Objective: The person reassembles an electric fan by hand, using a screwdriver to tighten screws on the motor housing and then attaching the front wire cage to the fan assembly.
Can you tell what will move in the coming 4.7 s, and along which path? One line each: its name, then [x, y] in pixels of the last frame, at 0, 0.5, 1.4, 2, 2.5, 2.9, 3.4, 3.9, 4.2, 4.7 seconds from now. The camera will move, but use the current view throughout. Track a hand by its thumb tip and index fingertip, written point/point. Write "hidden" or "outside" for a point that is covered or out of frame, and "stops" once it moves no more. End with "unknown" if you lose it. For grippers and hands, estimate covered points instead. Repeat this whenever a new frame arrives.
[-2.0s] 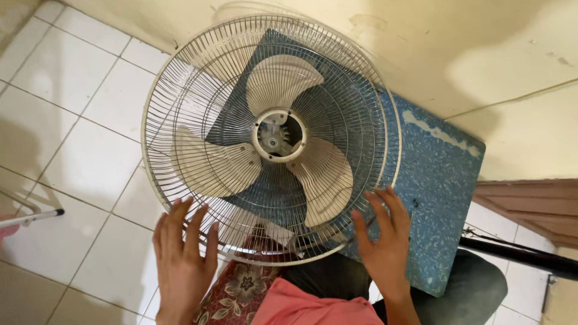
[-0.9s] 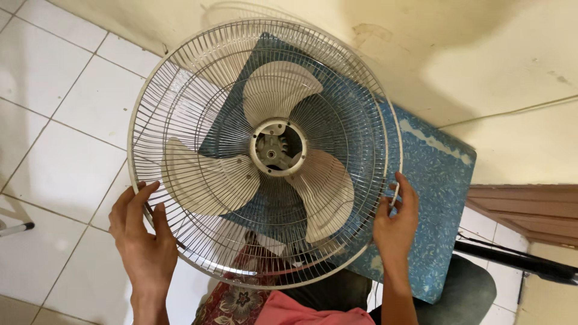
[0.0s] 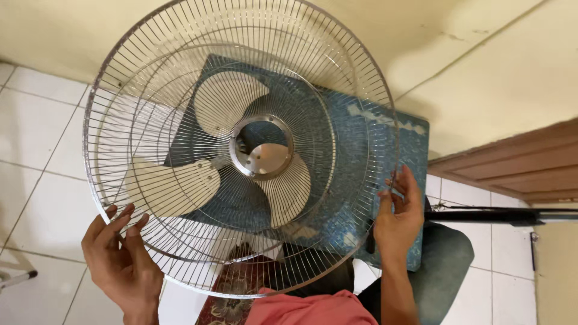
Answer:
round wire fan guard with metal center ring: [261, 147] [340, 170] [510, 255] outside outside outside outside outside outside outside
left hand: [133, 229]/[126, 216] [194, 224]/[193, 217] [344, 244]/[332, 221] [472, 257]/[475, 211] outside outside outside outside [577, 187]/[575, 166] outside
right hand: [385, 190]/[404, 166] [460, 231]/[482, 219] outside outside outside outside outside outside outside outside

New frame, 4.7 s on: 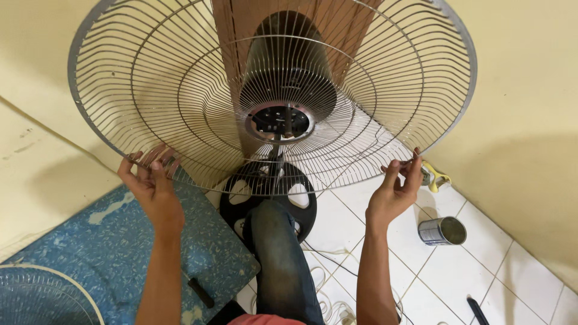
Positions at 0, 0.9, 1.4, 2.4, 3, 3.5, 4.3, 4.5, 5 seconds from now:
round wire fan guard with metal center ring: [279, 122] [289, 107] stops
small dark screw: hidden hidden hidden hidden [160, 251] [160, 249] [156, 253] [162, 254] [188, 257]
left hand: [155, 162]/[136, 150] [175, 178]/[143, 160] [149, 246]/[130, 229] [144, 288]/[136, 275] [156, 262]/[152, 253] [159, 257]/[155, 248] [154, 259]/[153, 252] [162, 260]/[166, 255] [188, 258]/[193, 257]
right hand: [395, 161]/[417, 149] [357, 180]/[397, 161] [280, 214]/[297, 183] [163, 276]/[155, 262] [170, 253]/[162, 242] [168, 251]/[163, 244] [164, 254]/[162, 248] [165, 255]/[161, 249] [189, 258]/[188, 251]

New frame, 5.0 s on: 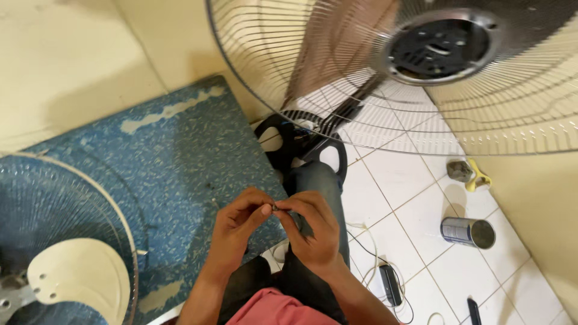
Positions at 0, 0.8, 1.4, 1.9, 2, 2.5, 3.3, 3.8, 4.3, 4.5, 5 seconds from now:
round wire fan guard with metal center ring: [439, 48] [439, 48] [381, 77] [376, 86] [377, 87] [383, 86] stops
small dark screw: [275, 208] [378, 178] [449, 97] [453, 71] [453, 69] [461, 63] [459, 50] [459, 45] [460, 46] [460, 46] [463, 42]
left hand: [268, 209]/[272, 209] [373, 176]/[375, 170] [406, 77]/[422, 58] [403, 58]/[443, 29] [406, 54]/[447, 32] [423, 52]/[454, 49] [430, 53]/[443, 35] [436, 49]/[447, 29] [424, 44]/[446, 24] [418, 42]/[447, 18] [418, 37]/[445, 20]
right hand: [277, 210]/[283, 202] [377, 188]/[377, 178] [441, 105]/[456, 100] [448, 79]/[463, 72] [446, 79]/[461, 72] [449, 73]/[468, 69] [454, 57]/[475, 63] [456, 51]/[475, 57] [455, 51]/[473, 57] [452, 53]/[472, 54] [456, 50]/[474, 50]

